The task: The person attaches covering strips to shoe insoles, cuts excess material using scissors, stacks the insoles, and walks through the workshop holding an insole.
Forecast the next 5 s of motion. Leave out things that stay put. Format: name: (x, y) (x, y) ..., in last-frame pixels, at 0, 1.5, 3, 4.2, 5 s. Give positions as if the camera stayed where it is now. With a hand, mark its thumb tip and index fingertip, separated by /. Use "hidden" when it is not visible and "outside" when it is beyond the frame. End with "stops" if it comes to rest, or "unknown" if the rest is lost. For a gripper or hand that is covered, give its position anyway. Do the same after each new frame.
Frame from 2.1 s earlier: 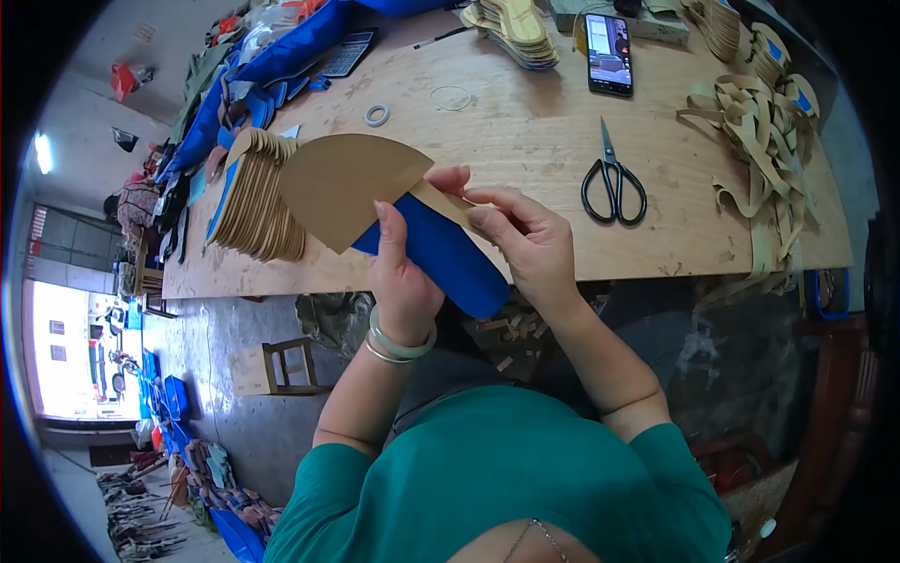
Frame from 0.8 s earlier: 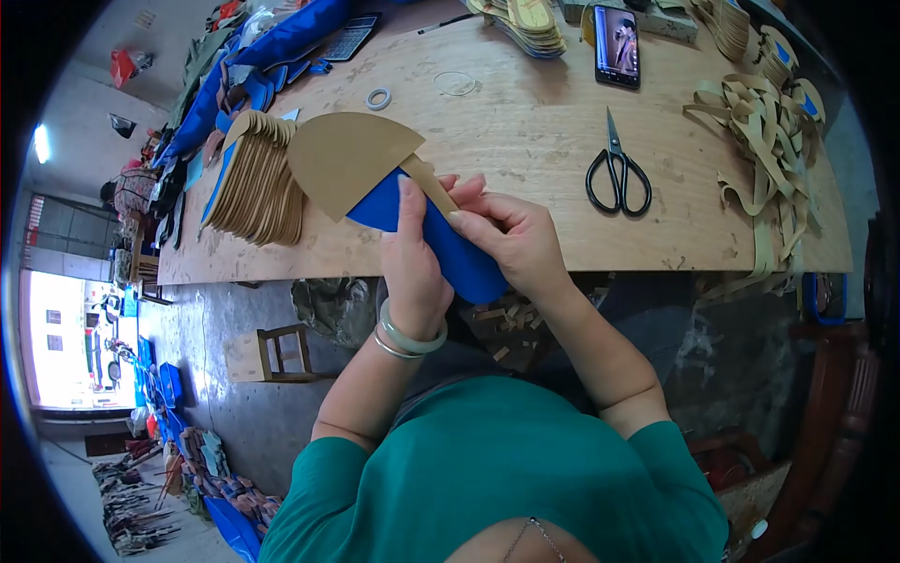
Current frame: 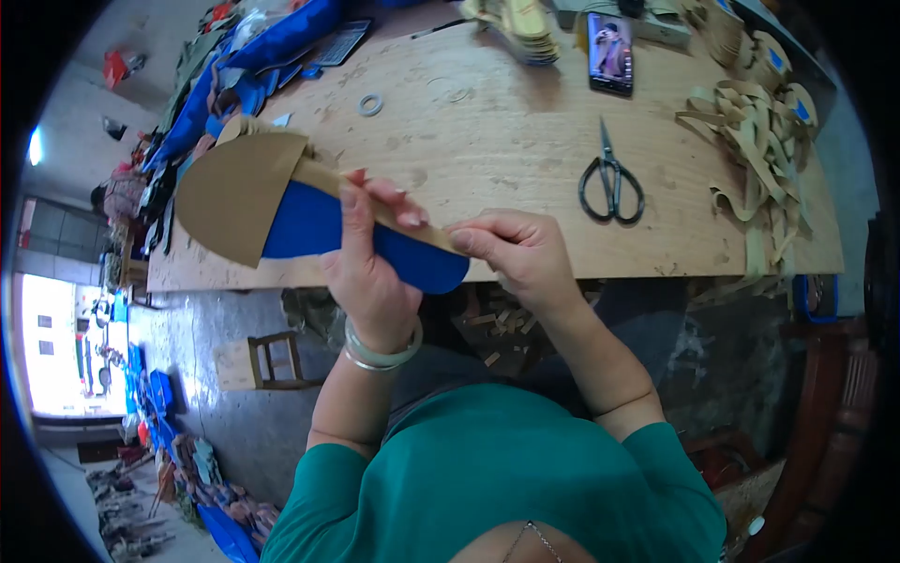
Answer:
blue and tan insole: (309, 218) (437, 317) (418, 294) (414, 284) (348, 225)
tan covering strip: (429, 232) (545, 287) (472, 287) (489, 293) (509, 196)
left hand: (348, 197)/(362, 170) (479, 292)/(490, 285) (415, 238)/(405, 215) (448, 300)/(456, 269) (371, 237)/(387, 218)
right hand: (458, 238)/(448, 232) (516, 224)/(535, 201) (469, 303)/(466, 292) (492, 305)/(490, 296) (513, 219)/(486, 180)

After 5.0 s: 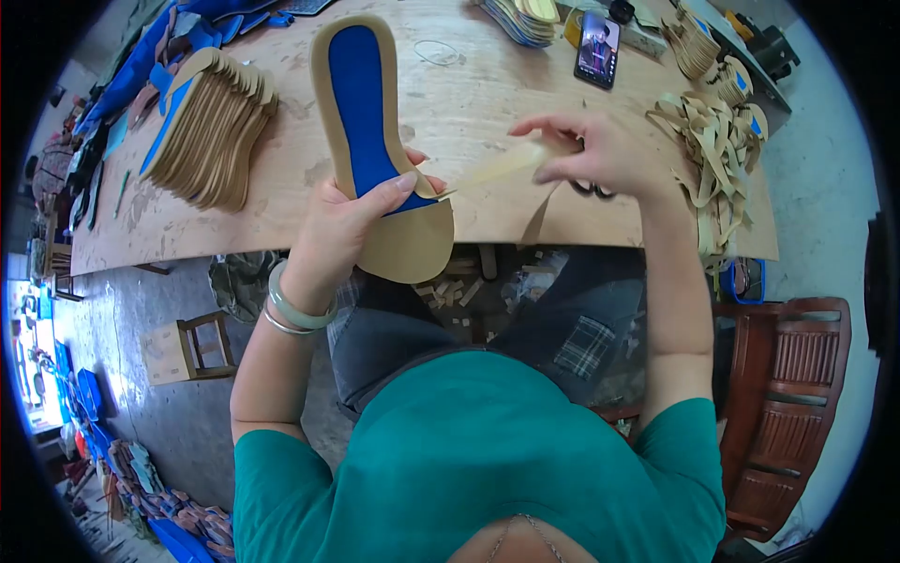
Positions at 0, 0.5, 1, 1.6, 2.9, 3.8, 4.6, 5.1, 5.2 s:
blue and tan insole: (377, 162) (351, 95) (371, 121) (372, 157) (433, 142) (449, 138) (432, 146) (445, 165) (452, 166)
tan covering strip: (520, 159) (493, 68) (486, 76) (486, 81) (486, 90) stops
black-handled scissors: (591, 183) (591, 183) (603, 162) (489, 217) (577, 149) stops
left hand: (413, 176)/(420, 160) (382, 108)/(381, 91) (394, 109)/(395, 100) (414, 145)/(402, 120) (470, 173)/(461, 150) (486, 192)/(471, 163) (441, 172)/(457, 169) (433, 183)/(466, 183) (427, 179)/(468, 184)
right hand: (544, 179)/(521, 139) (578, 43)/outside (588, 184)/(601, 152) (472, 249)/(465, 232) (501, 172)/(508, 156) (500, 171)/(501, 180) (503, 176)/(492, 181) (499, 194)/(490, 204) (508, 186)/(497, 201)

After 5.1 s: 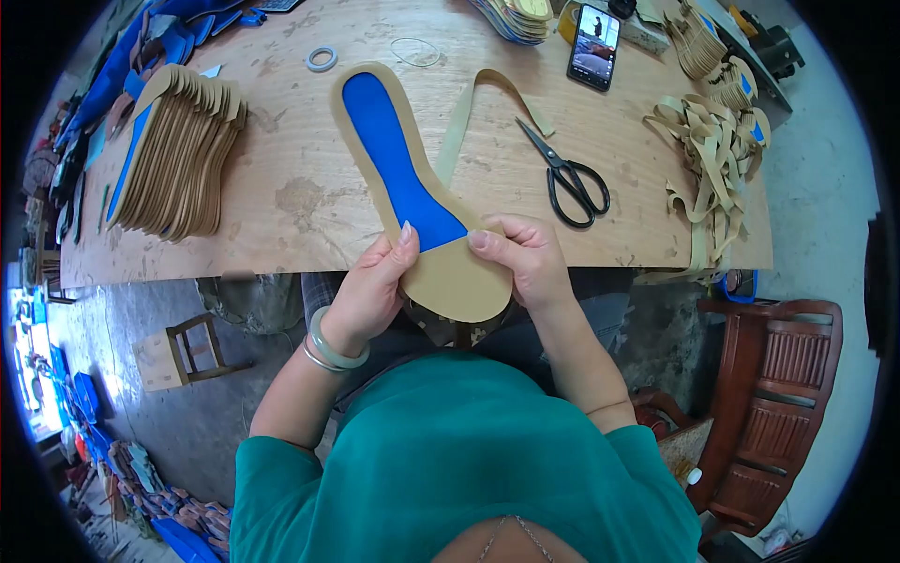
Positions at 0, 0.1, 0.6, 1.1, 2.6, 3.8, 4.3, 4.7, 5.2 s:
blue and tan insole: (415, 201) (423, 202) (428, 237) (440, 222) (456, 218) (378, 193) (382, 172) (349, 190) (388, 177)
left hand: (402, 224)/(440, 218) (395, 220)/(441, 219) (411, 203)/(463, 204) (427, 210)/(456, 196) (450, 216)/(468, 204) (322, 143)/(365, 126) (324, 158)/(374, 126) (366, 169)/(412, 140) (326, 161)/(349, 148)
right hand: (474, 235)/(465, 243) (484, 226)/(472, 241) (511, 183)/(509, 156) (489, 221)/(474, 203) (501, 210)/(491, 198) (448, 285)/(437, 299) (455, 272)/(436, 264) (488, 260)/(463, 245) (463, 272)/(444, 265)

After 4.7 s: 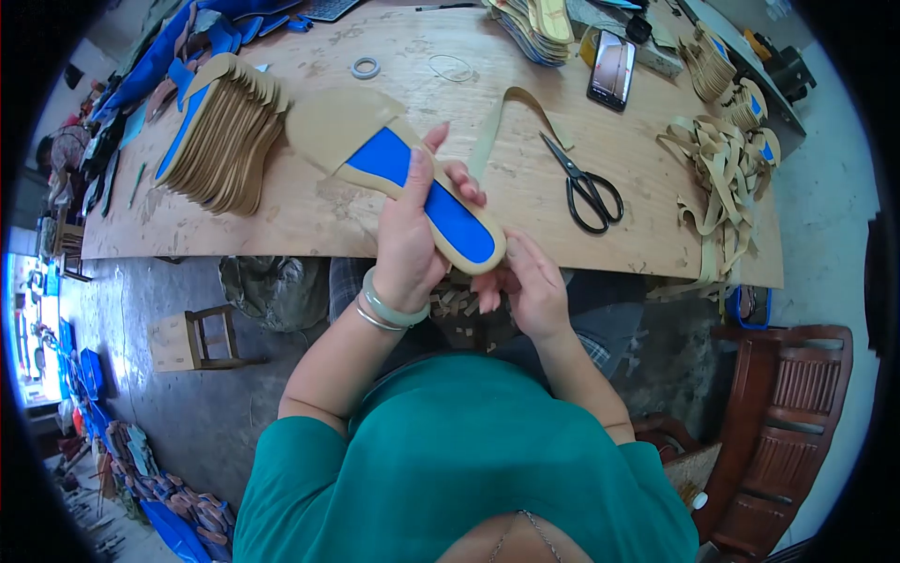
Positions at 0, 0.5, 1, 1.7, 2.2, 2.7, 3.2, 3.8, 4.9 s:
blue and tan insole: (394, 172) (428, 165) (454, 148) (187, 98) (193, 110) (187, 122) (183, 119) hidden hidden
tall stack of tan-edged insoles: (224, 138) (224, 138) (224, 138) (224, 138) (226, 134) (222, 136) (216, 141) (302, 121) (332, 128)
left hand: (411, 153)/(450, 136) (379, 143)/(397, 137) (418, 173)/(400, 148) (199, 135)/(181, 123) (205, 103)/(216, 129) (188, 113)/(216, 121) (197, 151)/(219, 147) (255, 137)/(260, 139) (285, 208)/(277, 169)
right hand: (511, 244)/(489, 232) (488, 256)/(470, 252) (487, 255)/(477, 245) (476, 274)/(460, 262) (432, 258)/(416, 252) (237, 138)/(252, 148) (153, 140)/(190, 121) (283, 126)/(298, 111) (345, 190)/(356, 132)

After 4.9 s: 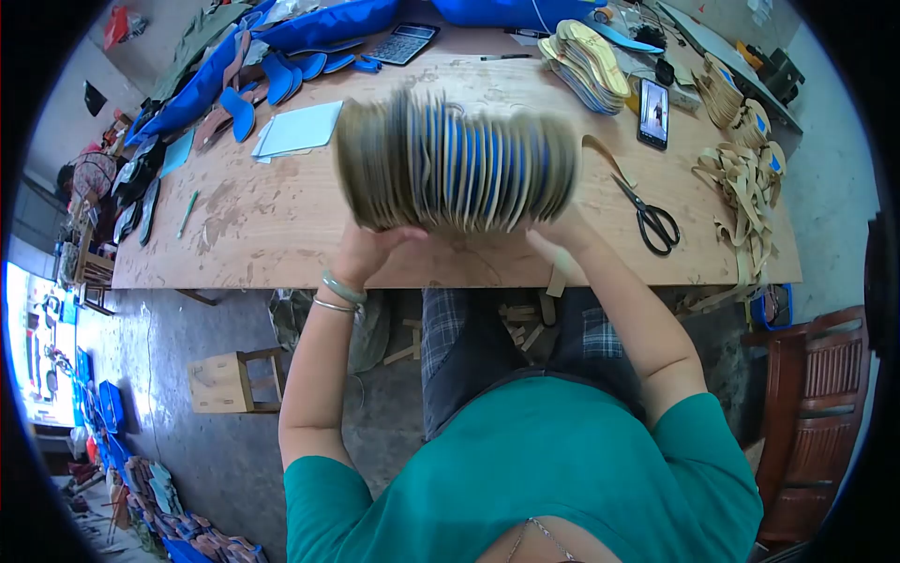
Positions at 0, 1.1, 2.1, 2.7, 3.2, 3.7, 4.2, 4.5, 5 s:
tall stack of tan-edged insoles: (454, 166) (446, 181) (465, 172) (446, 186) (442, 174) (448, 185) (462, 176) (478, 172) (482, 185)
pale rubber band: (529, 116) (529, 116) (547, 116) (487, 124) (404, 243) (454, 219) (466, 203) (468, 173) (477, 185)
left hand: (420, 238)/(410, 199) (429, 204)/(417, 177) (390, 208)/(379, 192) (397, 223)/(374, 199) (395, 234)/(355, 193) (374, 239)/(376, 196) (389, 238)/(392, 217) (400, 204)/(411, 201) (423, 207)/(423, 202)
right hand: (494, 221)/(497, 171) (478, 203)/(516, 141) (537, 118)/(534, 121) (490, 111)/(484, 109) (430, 245)/(418, 241) (556, 188)/(532, 163) (548, 204)/(536, 188) (528, 193)/(521, 186) (518, 195)/(522, 186)

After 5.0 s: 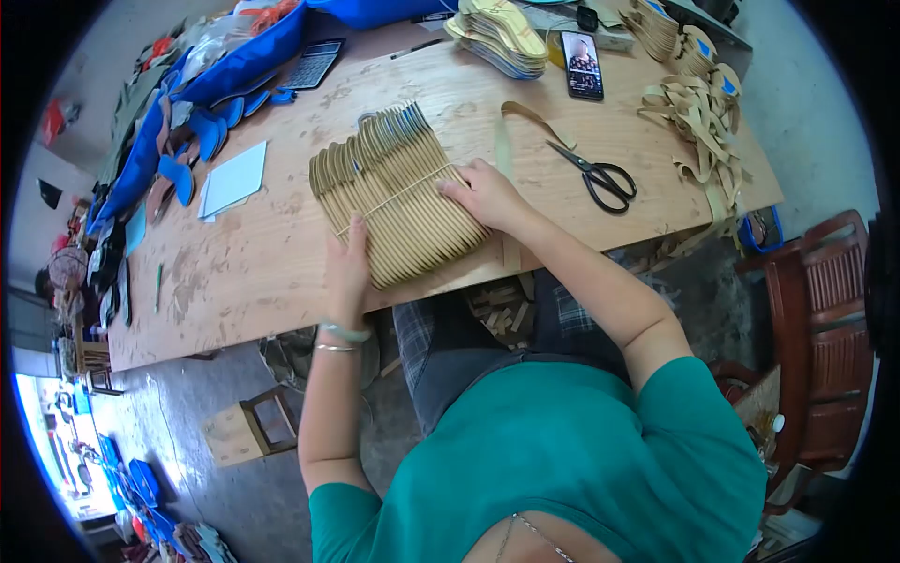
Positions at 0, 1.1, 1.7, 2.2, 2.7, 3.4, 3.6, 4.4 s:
tall stack of tan-edged insoles: (398, 197) (502, 200) (719, 130) (696, 22) (683, 40) (693, 49) stops
pale rubber band: (395, 197) (522, 272) (722, 142) (697, 15) (683, 33) (691, 46) stops
left hand: (353, 232)/(355, 225) (410, 245)/(430, 213) (692, 125)/(657, 89) (680, 12)/(655, 9) (670, 33)/(656, 39) (682, 54)/(673, 60) (765, 29)/(771, 32) unknown
right hand: (442, 194)/(448, 182) (601, 314)/(544, 241) (754, 167)/(722, 145) (712, 20)/(697, 15) (695, 32)/(686, 36) (704, 60)/(713, 48) (727, 82)/(734, 74) unknown

